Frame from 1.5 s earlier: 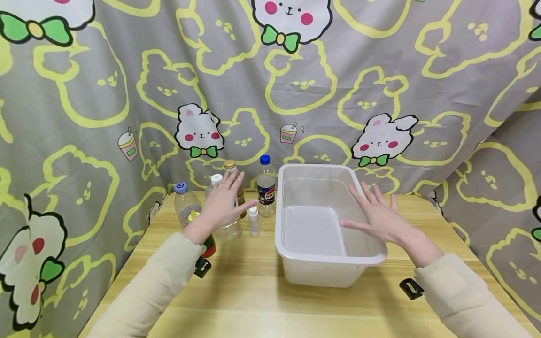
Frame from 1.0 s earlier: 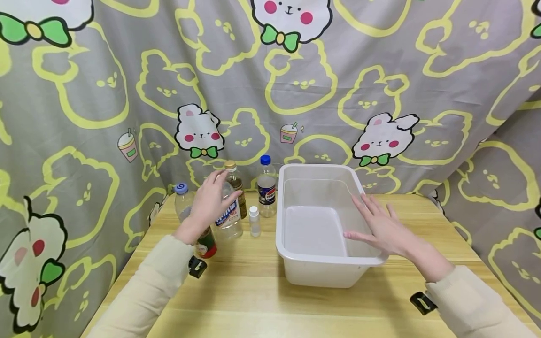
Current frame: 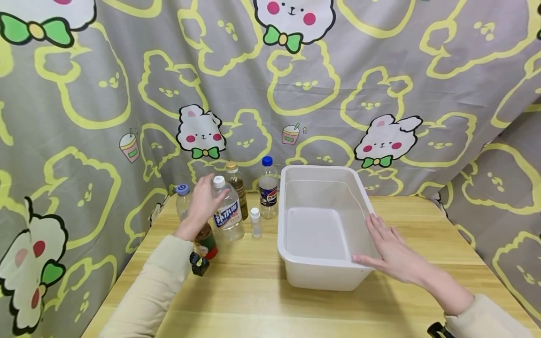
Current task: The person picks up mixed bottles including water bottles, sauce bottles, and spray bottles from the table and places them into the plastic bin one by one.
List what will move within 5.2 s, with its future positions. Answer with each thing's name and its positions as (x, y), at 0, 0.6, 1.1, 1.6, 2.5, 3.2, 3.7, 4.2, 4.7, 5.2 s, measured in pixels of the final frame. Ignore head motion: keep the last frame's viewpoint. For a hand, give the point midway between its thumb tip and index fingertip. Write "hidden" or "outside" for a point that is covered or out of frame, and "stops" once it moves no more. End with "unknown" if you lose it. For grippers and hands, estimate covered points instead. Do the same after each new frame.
large clear bottle with white cap and blue label: (227, 210) (227, 210) (228, 210) (228, 205) (238, 194) (259, 178) (283, 167) (302, 162) (315, 169) (318, 178)
left hand: (220, 182) (218, 181) (220, 182) (220, 175) (230, 154) (256, 136) (280, 121) (301, 121) (315, 133) (319, 146)

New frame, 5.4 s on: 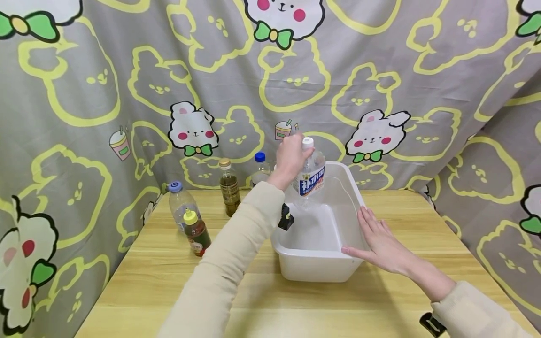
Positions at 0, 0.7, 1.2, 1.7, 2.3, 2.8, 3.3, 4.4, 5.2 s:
large clear bottle with white cap and blue label: (311, 176) (315, 186) (318, 191) (323, 193) (325, 192) (325, 193) stops
left hand: (311, 144) (316, 158) (321, 165) (326, 167) (328, 167) (330, 167) (331, 159) (315, 153) (281, 168)

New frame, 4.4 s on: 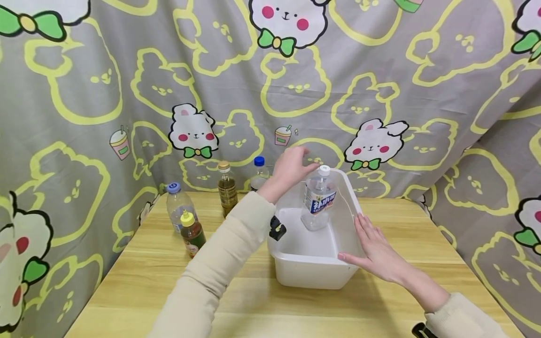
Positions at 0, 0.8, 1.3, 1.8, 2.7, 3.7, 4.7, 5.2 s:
small clear bottle with white cap: (247, 222) (247, 222) (247, 222) (247, 222) (246, 224) (247, 224) (248, 218) (253, 212)
left hand: (315, 158) (281, 172) (264, 182) (251, 195) (246, 210) (248, 214) (249, 207) (254, 200)

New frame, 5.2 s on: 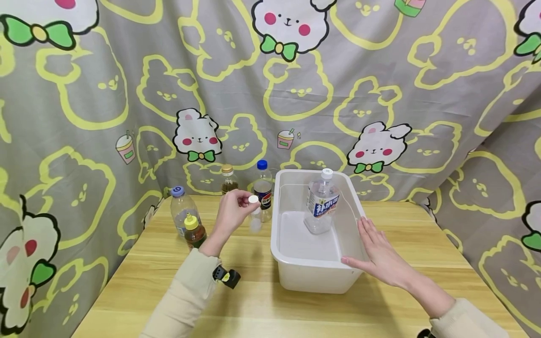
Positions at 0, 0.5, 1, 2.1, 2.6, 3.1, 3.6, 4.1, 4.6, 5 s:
small clear bottle with white cap: (255, 214) (259, 207) (272, 199) (304, 191) (313, 195) (320, 204) (323, 213) (324, 219) (326, 225) (328, 230)
left hand: (256, 202) (261, 193) (275, 184) (310, 177) (317, 185) (325, 194) (329, 204) (330, 209) (332, 216) (334, 221)

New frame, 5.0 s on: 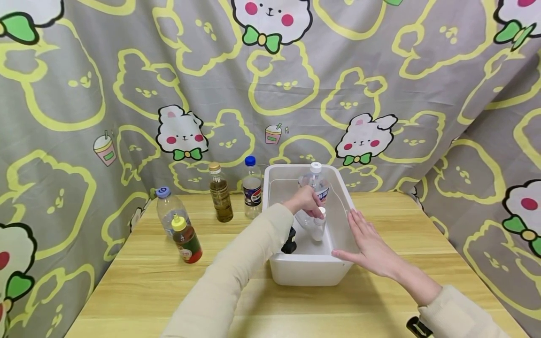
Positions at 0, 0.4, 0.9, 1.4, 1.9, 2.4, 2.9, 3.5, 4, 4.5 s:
left hand: (324, 215) (324, 218) (325, 222) (324, 225) (324, 225) (324, 226) (322, 221) (319, 205) (312, 194) (295, 191)

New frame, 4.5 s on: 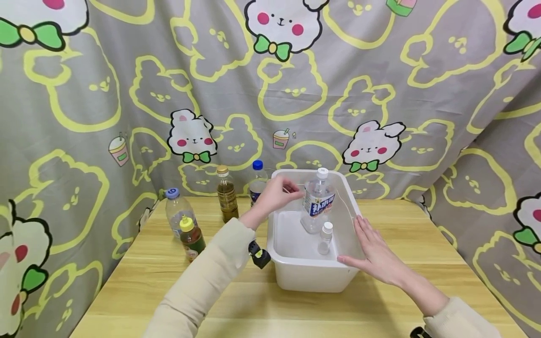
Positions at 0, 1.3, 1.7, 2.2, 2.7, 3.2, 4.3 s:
left hand: (302, 195) (249, 212) (233, 215) (212, 222) (195, 226) (188, 227) (186, 225)

